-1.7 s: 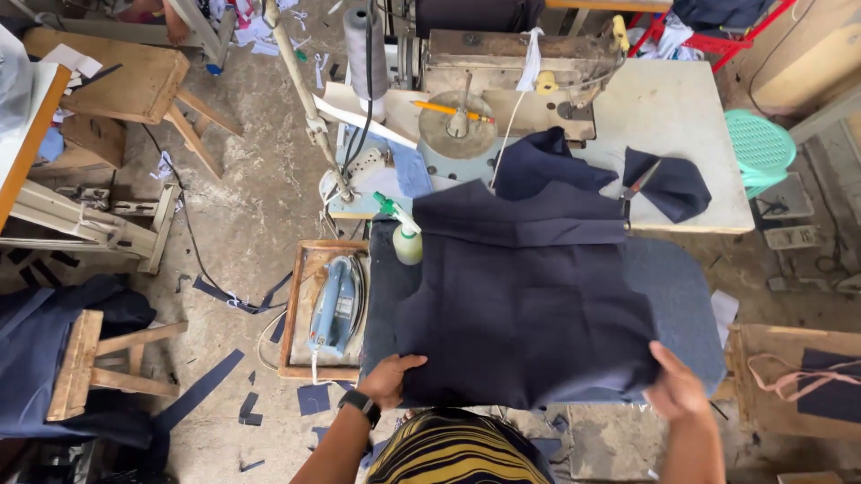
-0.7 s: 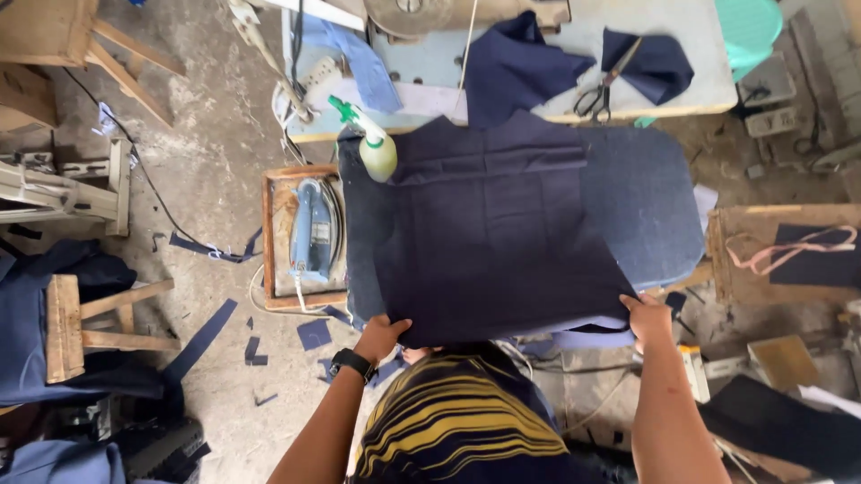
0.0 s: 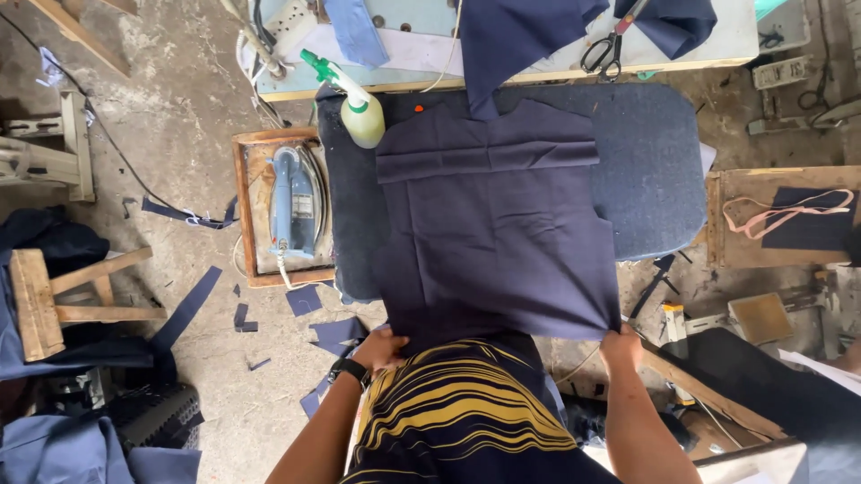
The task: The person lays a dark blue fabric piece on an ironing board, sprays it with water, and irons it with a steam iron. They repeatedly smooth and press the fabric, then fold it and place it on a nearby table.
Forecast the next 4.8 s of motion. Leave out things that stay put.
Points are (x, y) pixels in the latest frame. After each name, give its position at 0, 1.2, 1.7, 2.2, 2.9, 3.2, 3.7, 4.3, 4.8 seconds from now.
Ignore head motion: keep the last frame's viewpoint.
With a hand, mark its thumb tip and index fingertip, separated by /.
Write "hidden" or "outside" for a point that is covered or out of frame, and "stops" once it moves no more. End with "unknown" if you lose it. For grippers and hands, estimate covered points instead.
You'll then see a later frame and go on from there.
large dark blue pleated fabric panel: (495, 222) (477, 220) (492, 205) (491, 205) (493, 197) (495, 199) (498, 191) (504, 198) (505, 201)
left hand: (411, 354)/(408, 341) (384, 189)/(357, 186) (399, 162)/(382, 155) (394, 296)/(357, 286) (394, 284)/(368, 273) (400, 278)/(376, 274) (407, 273)/(375, 263) (399, 276)/(398, 275) (386, 280)/(378, 274)
right hand: (608, 333)/(606, 331) (561, 149)/(568, 139) (587, 118)/(589, 119) (597, 253)/(625, 244) (609, 252)/(612, 250) (610, 254)/(612, 262) (612, 256)/(621, 260) (617, 253)/(618, 255) (616, 258)/(617, 263)

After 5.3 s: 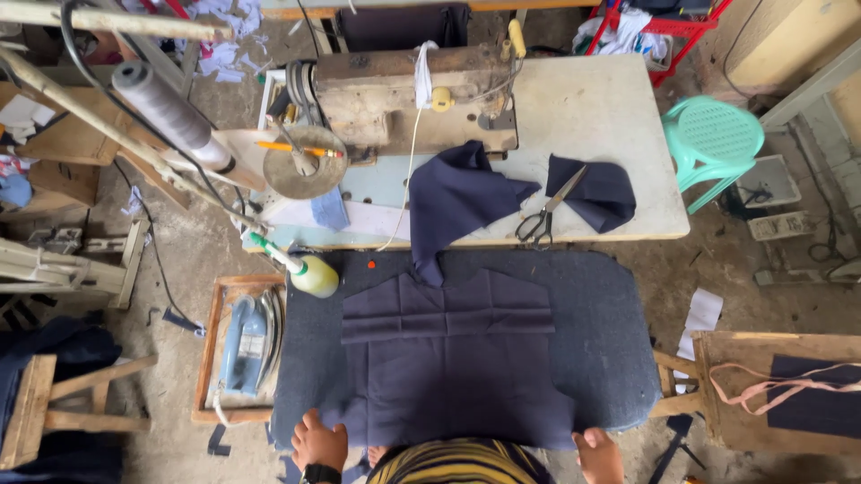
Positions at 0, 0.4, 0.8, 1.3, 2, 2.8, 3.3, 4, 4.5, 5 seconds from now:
dark blue fabric scrap: (460, 198) (460, 198) (460, 198) (460, 198) (471, 181) (480, 183) stops
spray bottle with green nozzle: (305, 272) (305, 272) (305, 272) (305, 272) (305, 272) (305, 272) (346, 295) (499, 402) (496, 381) (453, 438)
left hand: (338, 428)/(316, 417) (394, 382)/(328, 386) (407, 378)/(325, 385) (410, 368)/(332, 378) (417, 383)/(334, 393) (422, 380)/(341, 391) unknown
right hand: (576, 433)/(581, 442) (579, 423)/(583, 434) (582, 430)/(587, 439) (516, 324)/(525, 328) (449, 169)/(449, 178) (292, 301)/(309, 249) (320, 293)/(326, 291) (486, 394)/(495, 395) (485, 372)/(506, 336) (427, 439)/(439, 399)

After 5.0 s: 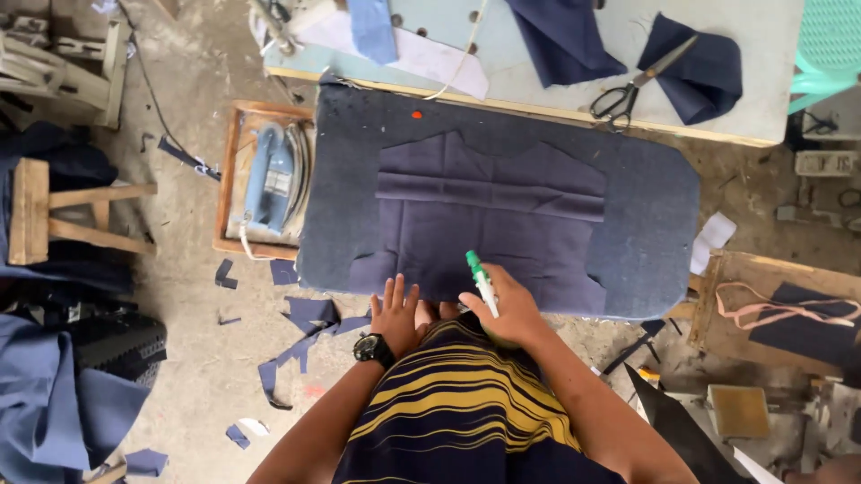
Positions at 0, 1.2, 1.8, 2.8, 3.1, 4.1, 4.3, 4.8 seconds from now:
spray bottle with green nozzle: (490, 301) (488, 320) (503, 318) (552, 325) (542, 322) (486, 321) (464, 315) (454, 309)
right hand: (464, 298)/(479, 264) (466, 297)/(482, 300) (485, 284)/(500, 286) (563, 290)/(569, 296) (551, 284)/(561, 286) (470, 286)/(482, 287) (441, 285)/(452, 287) (428, 280)/(442, 275)

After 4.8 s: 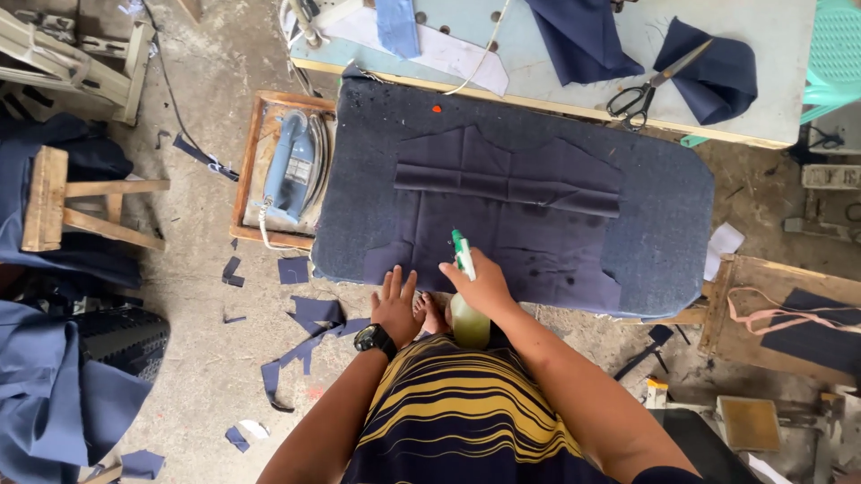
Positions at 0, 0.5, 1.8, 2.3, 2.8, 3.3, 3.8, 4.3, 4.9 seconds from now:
spray bottle with green nozzle: (468, 298) (514, 303) (546, 31) stops
blue steam iron: (296, 167) (296, 167) (317, 342) (455, 243) (537, 282) (635, 271) (709, 273) (725, 260) (653, 253)
left hand: (423, 313)/(413, 273) (335, 232)/(302, 204) (333, 363)/(310, 375) (473, 312)/(463, 298) (534, 318)/(504, 267) (600, 291)/(591, 273) (649, 261)/(660, 250) (676, 243)/(695, 229) (557, 248)/(560, 233)
right hand: (444, 267)/(457, 264) (500, 263)/(511, 267) (534, 91)/(552, 83) (446, 265)/(474, 215) (538, 287)/(553, 246) (627, 278)/(639, 238) (696, 293)/(694, 249) (710, 283)/(706, 236) (643, 263)/(643, 229)

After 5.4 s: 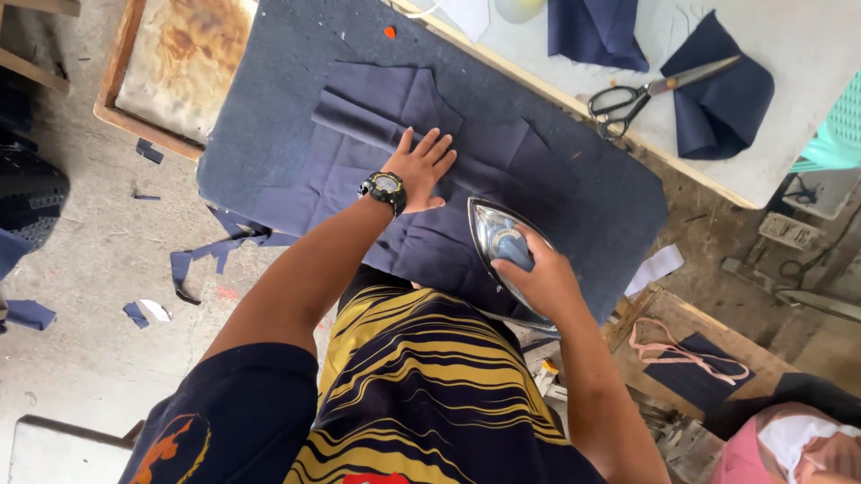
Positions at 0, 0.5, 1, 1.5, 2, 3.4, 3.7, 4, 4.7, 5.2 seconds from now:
blue steam iron: (511, 251) (490, 216) (466, 200) (456, 196) (407, 168) (358, 134) (354, 121) (341, 101) (421, 118) (538, 274)
left hand: (442, 203)/(453, 155) (440, 204)/(461, 136) (387, 145)/(371, 85) (341, 126)/(327, 126) (334, 120)/(329, 118) (327, 199)/(234, 188) (331, 202)/(237, 187) (334, 202)/(239, 186) (333, 204)/(236, 187) (319, 184)/(231, 183)
right hand: (495, 265)/(516, 226) (468, 225)/(486, 196) (450, 206)/(465, 178) (433, 199)/(456, 178) (384, 167)/(409, 148) (321, 121)/(350, 105) (315, 107)/(346, 89) (306, 81)/(349, 81) (409, 123)/(430, 95) (524, 284)/(553, 262)

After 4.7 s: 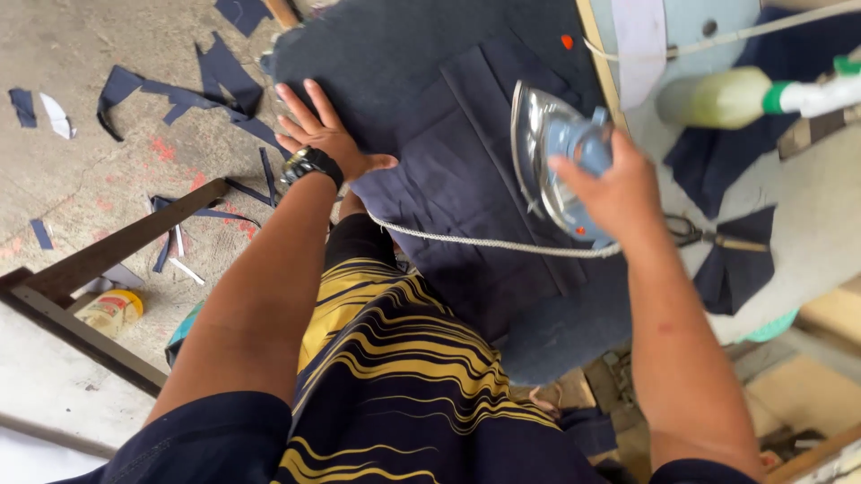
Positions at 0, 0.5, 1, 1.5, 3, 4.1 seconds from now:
blue steam iron: (565, 161) (540, 333) (555, 305) (562, 326) (524, 407) (594, 305)
left hand: (397, 165)/(306, 83) (389, 133)/(311, 80) (494, 157)/(462, 93) (472, 122)/(434, 63) (438, 81)/(427, 77) (433, 77)/(425, 72)
right hand: (556, 161)/(584, 145) (528, 337)/(554, 327) (549, 304)/(574, 297) (554, 326)/(580, 323) (536, 395)/(546, 407) (592, 291)/(613, 295)

